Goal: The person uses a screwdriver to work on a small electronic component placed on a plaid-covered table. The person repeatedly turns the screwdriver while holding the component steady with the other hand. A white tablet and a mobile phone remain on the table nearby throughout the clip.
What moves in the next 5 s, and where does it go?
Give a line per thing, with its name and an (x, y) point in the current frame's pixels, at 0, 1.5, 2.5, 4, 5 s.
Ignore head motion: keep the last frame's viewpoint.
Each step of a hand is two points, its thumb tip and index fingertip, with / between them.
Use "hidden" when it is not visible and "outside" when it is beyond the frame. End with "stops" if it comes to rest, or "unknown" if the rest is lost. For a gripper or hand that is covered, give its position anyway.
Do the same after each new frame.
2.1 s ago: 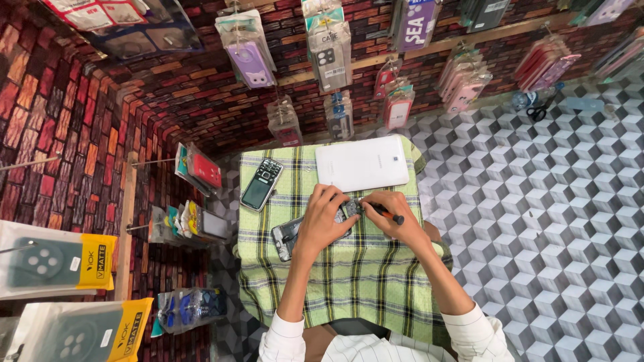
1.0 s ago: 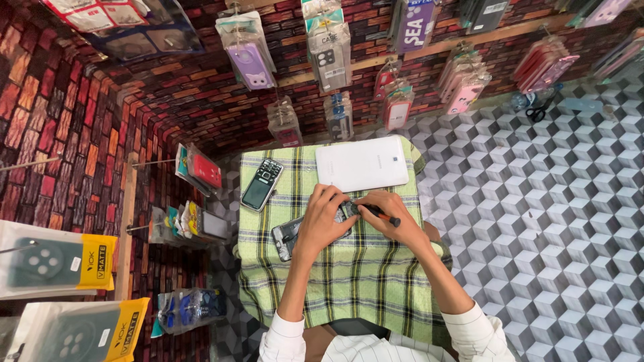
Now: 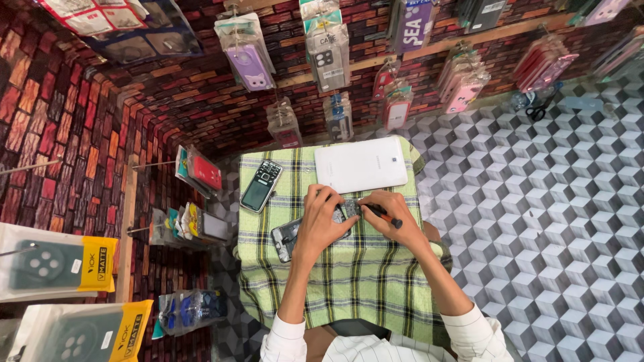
right hand: (363, 210)/(361, 202) (357, 213)/(357, 204) (356, 214)/(354, 204) (371, 199)/(373, 202) (370, 199)/(374, 204)

